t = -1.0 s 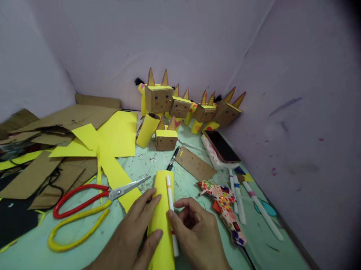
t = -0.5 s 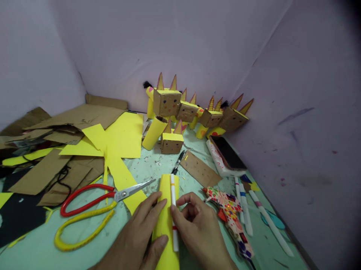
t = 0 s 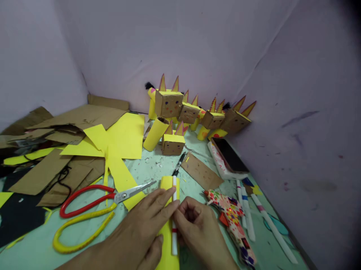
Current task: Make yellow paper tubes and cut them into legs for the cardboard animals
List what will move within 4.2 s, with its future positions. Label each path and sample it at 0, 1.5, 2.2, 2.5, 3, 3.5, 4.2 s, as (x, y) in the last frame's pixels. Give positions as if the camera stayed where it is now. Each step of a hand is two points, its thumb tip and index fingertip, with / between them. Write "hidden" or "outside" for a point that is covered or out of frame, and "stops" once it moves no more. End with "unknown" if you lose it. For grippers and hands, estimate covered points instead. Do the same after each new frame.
long yellow paper tube: (167, 225) (167, 232) (170, 233) (169, 232) (165, 213) (165, 211) (168, 225)
left hand: (156, 232)/(182, 200) (165, 213)/(170, 198) (172, 228)/(177, 214) (169, 235)/(179, 218) (165, 232)/(175, 230) (165, 230)/(175, 231) (167, 226)/(163, 234)

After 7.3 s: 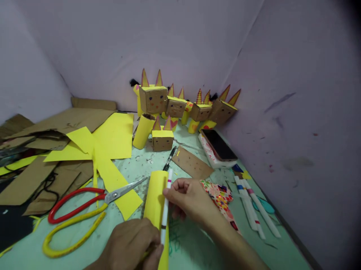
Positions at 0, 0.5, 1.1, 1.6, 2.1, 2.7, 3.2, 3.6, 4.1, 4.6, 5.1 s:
long yellow paper tube: hidden (157, 215) (156, 224) (168, 229) (167, 231) (166, 234) (159, 234) (153, 240) (159, 238) (160, 236) (164, 235)
white marker with magenta and brown bands: (166, 206) (161, 205) (165, 205) (175, 223) (173, 226) (173, 227) (165, 233) (164, 234) (166, 236) (166, 233) (170, 233)
right hand: (163, 191)/(170, 198) (169, 180)/(168, 182) (184, 196)/(190, 190) (193, 221)/(189, 211) (195, 220)/(191, 209) (195, 221)/(192, 212) (188, 212)/(188, 213) (190, 222)/(189, 214) (189, 223)/(190, 214) (190, 220)/(188, 213) (210, 230)/(207, 209)

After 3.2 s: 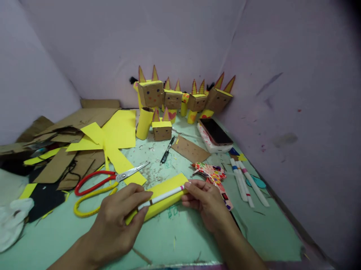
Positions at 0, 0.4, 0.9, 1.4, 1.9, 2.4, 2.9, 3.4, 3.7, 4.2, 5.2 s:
white marker with magenta and brown bands: (162, 197) (162, 199) (163, 200) (164, 198) (167, 197) (166, 198) (163, 198) (164, 198) (165, 198) (167, 196) (170, 196)
left hand: (145, 207)/(154, 197) (112, 211)/(117, 206) (148, 209)/(153, 201) (149, 204)/(155, 205) (150, 205)/(155, 204) (149, 205)/(155, 203) (150, 204)/(155, 201) (151, 205)/(155, 202) (152, 203)/(156, 201) (155, 206)/(160, 197) (156, 203)/(159, 201)
right hand: (181, 182)/(183, 185) (181, 188)/(184, 186) (181, 189)/(185, 187) (182, 187)/(184, 187) (198, 194)/(200, 183) (174, 147)/(170, 149) (180, 182)/(174, 173) (185, 186)/(182, 190) (185, 187)/(182, 189) (187, 185)/(182, 190) (189, 187)/(190, 177)

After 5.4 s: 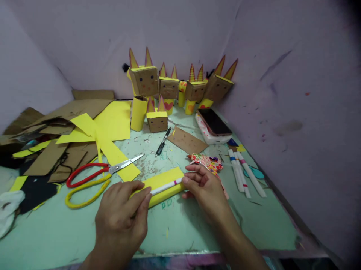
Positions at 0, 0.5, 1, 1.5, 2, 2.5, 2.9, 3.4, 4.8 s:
black pen: (163, 142) (163, 142) (163, 142) (163, 142) (163, 142) (162, 129) (219, 208) (199, 235) (193, 188)
right hand: (181, 178)/(186, 169) (180, 177)/(187, 170) (179, 177)/(187, 171) (178, 176)/(186, 171) (177, 138)/(171, 141) (168, 130)/(163, 129) (204, 198)/(205, 197) (183, 222)/(173, 215) (183, 188)/(186, 177)

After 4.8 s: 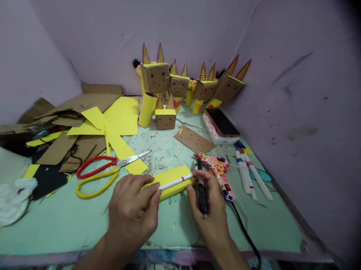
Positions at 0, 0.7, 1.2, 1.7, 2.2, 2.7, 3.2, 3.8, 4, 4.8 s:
long yellow paper tube: (166, 185) (163, 185) (160, 190) (162, 189) (165, 188) (158, 190) stops
white marker with magenta and brown bands: (170, 184) (169, 185) (125, 200) (135, 199) (135, 200) (137, 199) (137, 201) (133, 203) (133, 203) (131, 204)
black pen: (201, 186) (202, 185) (207, 189) (208, 188) (207, 191) (193, 201) (180, 199) (178, 197) (179, 197) (176, 199)
left hand: (155, 190)/(160, 188) (148, 187)/(156, 183) (101, 210)/(107, 204) (115, 205)/(123, 201) (117, 205)/(125, 203) (118, 206)/(124, 202) (119, 206)/(127, 202) (118, 207)/(120, 207) stops
right hand: (191, 186)/(195, 174) (191, 183)/(194, 174) (192, 185)/(198, 175) (193, 186)/(200, 175) (192, 186)/(200, 175) (181, 196)/(183, 187) (168, 195)/(168, 190) (165, 194)/(166, 189) (166, 194)/(167, 190) (163, 196)/(164, 192)

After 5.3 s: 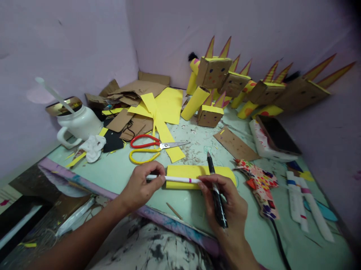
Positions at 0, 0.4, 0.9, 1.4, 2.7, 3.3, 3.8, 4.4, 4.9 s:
white marker with magenta and brown bands: (174, 178) (175, 179) (176, 178) (177, 178) (176, 177) (177, 177) (177, 177) (189, 156) (219, 165)
black pen: (217, 190) (216, 190) (216, 190) (217, 190) (257, 202) (262, 204) (252, 189) (254, 189) (260, 189)
left hand: (165, 175)/(163, 179) (167, 176)/(166, 181) (171, 176)/(166, 184) (173, 176)/(165, 183) (171, 175)/(161, 179) (172, 175)/(164, 181) (173, 176)/(165, 182) (180, 162)/(172, 170) (209, 167)/(206, 172)
right hand: (203, 183)/(204, 180) (202, 183)/(203, 180) (203, 182)/(204, 179) (205, 184)/(206, 179) (236, 192)/(234, 187) (239, 195)/(236, 191) (240, 181)/(243, 172) (237, 183)/(245, 172) (242, 183)/(252, 174)

